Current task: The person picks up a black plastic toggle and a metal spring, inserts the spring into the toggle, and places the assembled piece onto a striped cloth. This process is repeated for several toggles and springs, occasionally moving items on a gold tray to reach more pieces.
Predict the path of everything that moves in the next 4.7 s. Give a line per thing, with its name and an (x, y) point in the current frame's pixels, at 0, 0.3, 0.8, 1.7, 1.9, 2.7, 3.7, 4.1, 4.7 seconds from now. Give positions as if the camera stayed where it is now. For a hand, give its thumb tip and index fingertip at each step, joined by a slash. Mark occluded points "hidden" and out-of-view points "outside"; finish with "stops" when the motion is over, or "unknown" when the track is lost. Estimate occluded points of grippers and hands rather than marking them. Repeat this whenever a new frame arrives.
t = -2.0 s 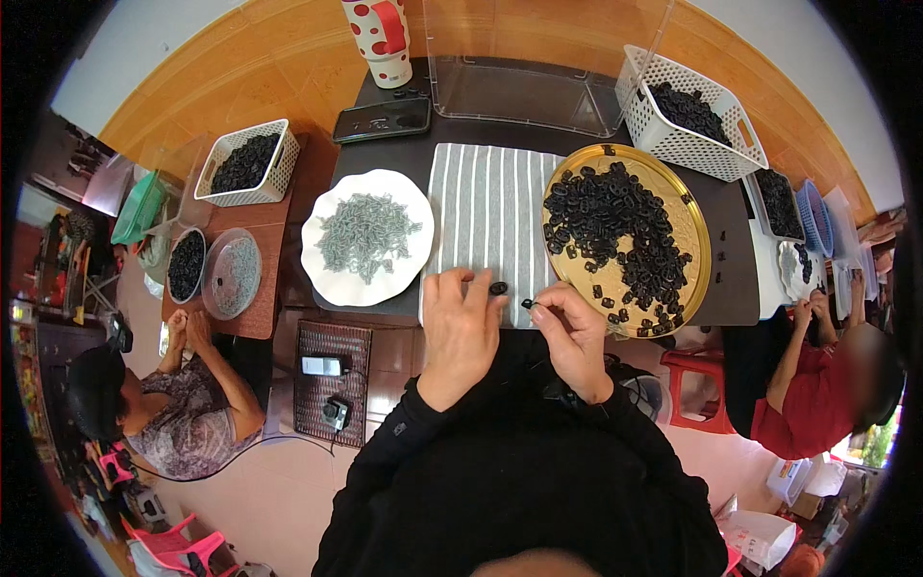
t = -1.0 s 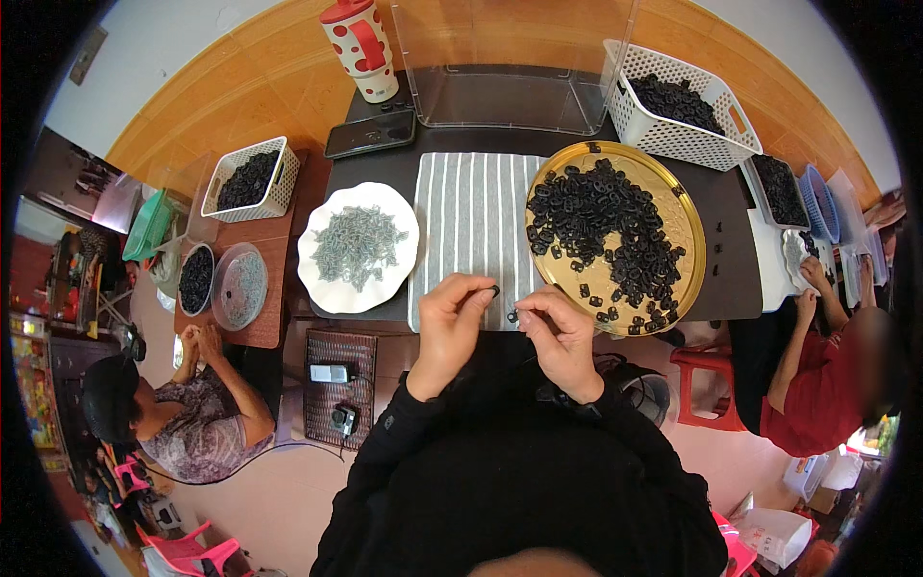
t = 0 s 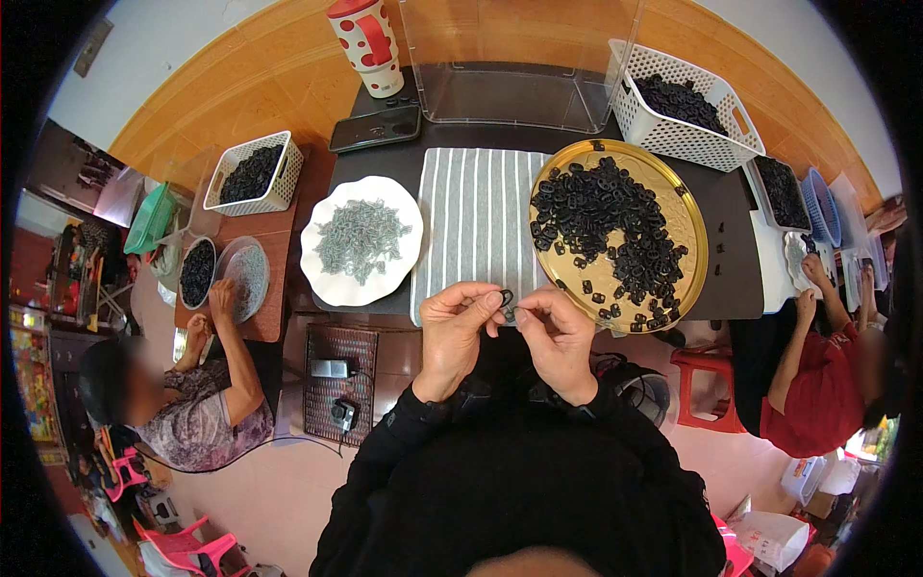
black oval toggle shell: hidden hidden hidden hidden hidden hidden hidden (563, 258) (570, 278)
left hand: (494, 294)/(499, 287) (494, 296)/(499, 288) (514, 320)/(513, 292) (513, 324)/(514, 297) (514, 324)/(513, 299) (515, 329)/(517, 295) (520, 325)/(525, 308) (514, 323)/(517, 307) (556, 284)/(561, 270)
right hand: (521, 312)/(521, 309) (522, 313)/(524, 310) (526, 308)/(528, 303) (523, 317)/(518, 297) (521, 318)/(518, 301) (682, 181)/(677, 172) (574, 251)/(561, 239) (573, 268)/(569, 252) (573, 287)/(580, 278)

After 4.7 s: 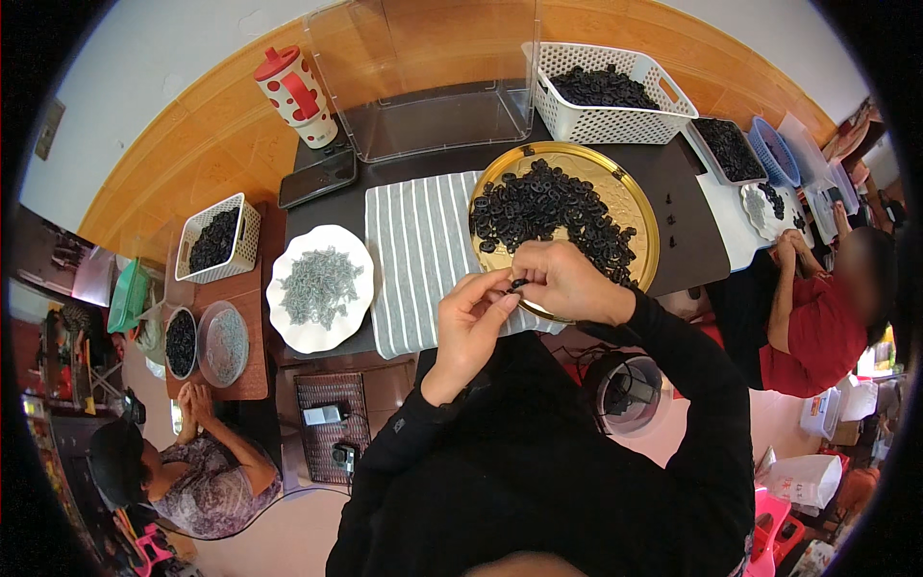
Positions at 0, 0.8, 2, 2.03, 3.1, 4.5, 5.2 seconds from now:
black oval toggle shell: (518, 284) (460, 278) (462, 288) stops
small black toggle insert: hidden hidden (493, 319) (492, 321) (500, 329) (500, 330) (541, 297)
left hand: (507, 293)/(509, 278) (460, 283)/(463, 271) (484, 325)/(491, 307) (485, 326)/(492, 307) (492, 334)/(498, 318) (493, 333)/(499, 320) (536, 317)/(545, 295)
right hand: (525, 292)/(530, 282) (540, 299)/(534, 288) (587, 295)/(584, 290) (586, 298)/(583, 294) (585, 313)/(591, 305) (598, 283)/(591, 274) (566, 299)/(564, 284)

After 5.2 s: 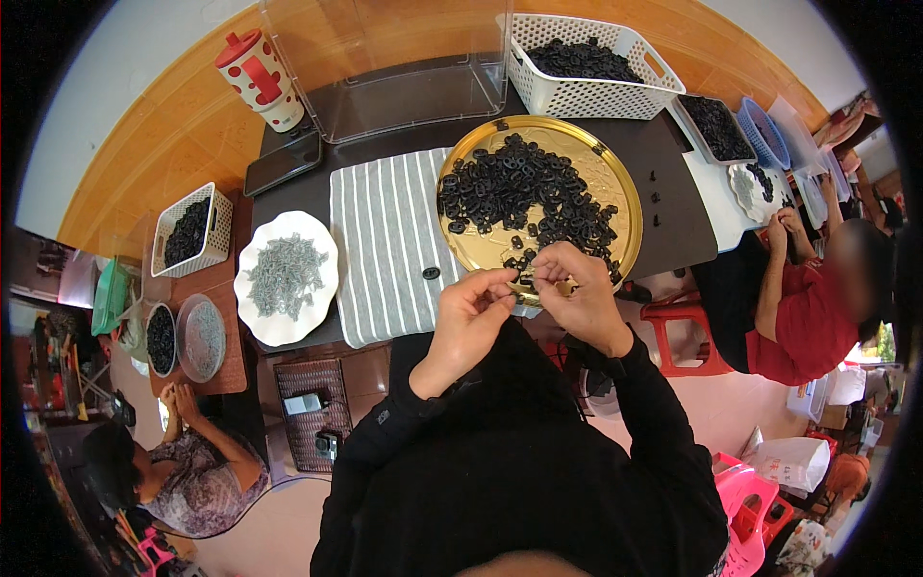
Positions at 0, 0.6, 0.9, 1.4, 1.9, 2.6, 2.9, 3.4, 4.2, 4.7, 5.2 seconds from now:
small black toggle insert: (515, 280) (521, 269) (524, 267) (528, 263) hidden hidden hidden (508, 298) (480, 310) (469, 313) (455, 314)
tiny metal spring: (528, 276) hidden hidden hidden hidden hidden hidden (516, 290) (483, 307) (471, 311) (458, 314)
left hand: (510, 301)/(519, 278) (515, 275)/(522, 265) (514, 270)/(522, 265) (518, 269)/(519, 276) (517, 284)/(514, 274) (517, 283)/(517, 272) (520, 280)/(521, 268) (501, 305)/(511, 287) (475, 319)/(481, 305) (468, 322)/(471, 305) (454, 324)/(453, 301)
right hand: (542, 282)/(539, 266) (537, 273)/(533, 259) (537, 280)/(532, 267) (542, 269)/(542, 252) (565, 279)/(563, 255) (564, 283)/(563, 260) (557, 287)/(557, 264) (526, 296)/(524, 268) (497, 305)/(483, 298) (483, 310)/(471, 304) (480, 301)/(475, 281)

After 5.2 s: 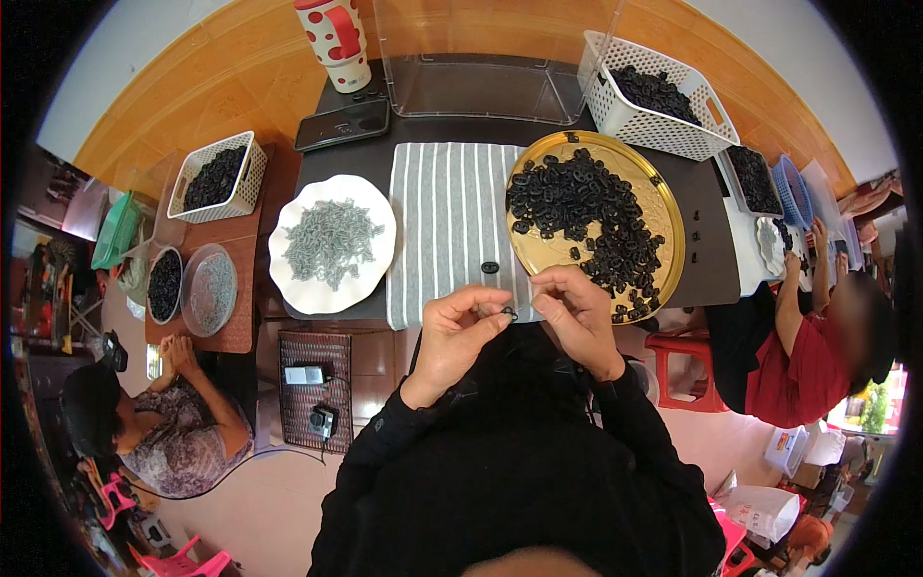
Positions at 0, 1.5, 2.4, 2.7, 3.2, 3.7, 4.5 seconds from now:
black oval toggle shell: (489, 267) (489, 267) (487, 297) (482, 294) (485, 295) (495, 303) (491, 303)
left hand: (505, 321)/(510, 298) (469, 308)/(467, 287) (482, 302)/(489, 286) (479, 298)/(488, 280) (477, 298)/(485, 280) (484, 305)/(493, 293) (490, 320)/(493, 290)
right hand: (536, 302)/(534, 282) (515, 310)/(519, 315) (512, 321)/(515, 323) (508, 319)/(513, 324) (503, 317)/(507, 322) (502, 314)/(506, 319) (503, 310)/(502, 316)

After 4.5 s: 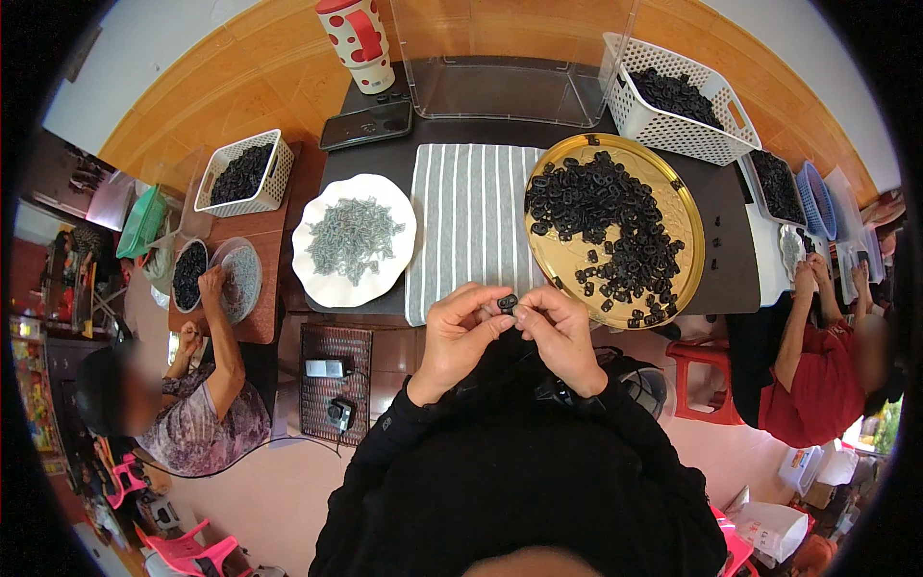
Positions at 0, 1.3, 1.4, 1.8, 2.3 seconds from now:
black oval toggle shell: (508, 303) (514, 312) (514, 310) (516, 312) (521, 316)

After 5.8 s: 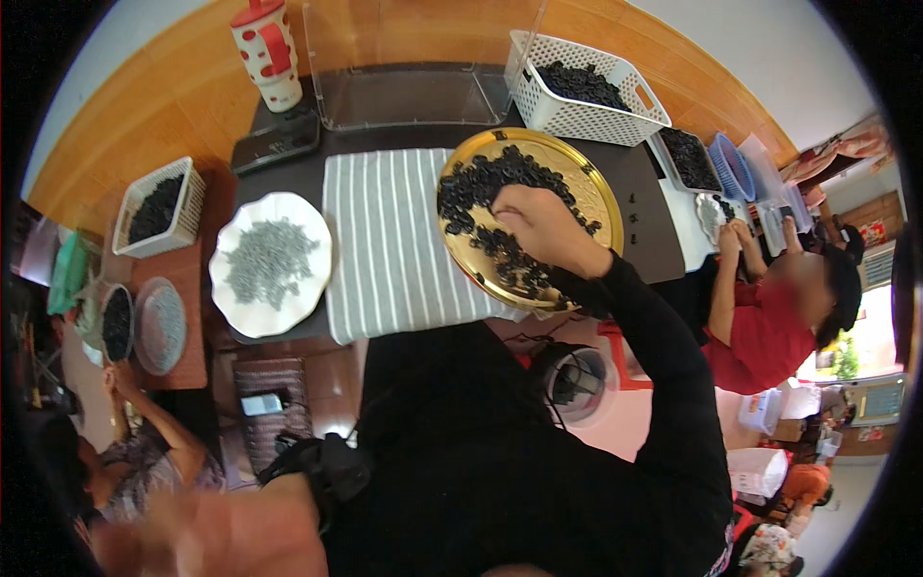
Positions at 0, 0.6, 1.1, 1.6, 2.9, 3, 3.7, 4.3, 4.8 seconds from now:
black oval toggle shell: hidden (488, 279) (444, 277) (435, 271) stops
right hand: (500, 214)/(497, 211) (500, 286)/(497, 253) (555, 272)/(557, 258) (532, 284)/(527, 265) (544, 279)/(544, 270) (545, 282)/(544, 273) (527, 281)/(522, 270) (514, 286)/(508, 271) (477, 297)/(474, 293)

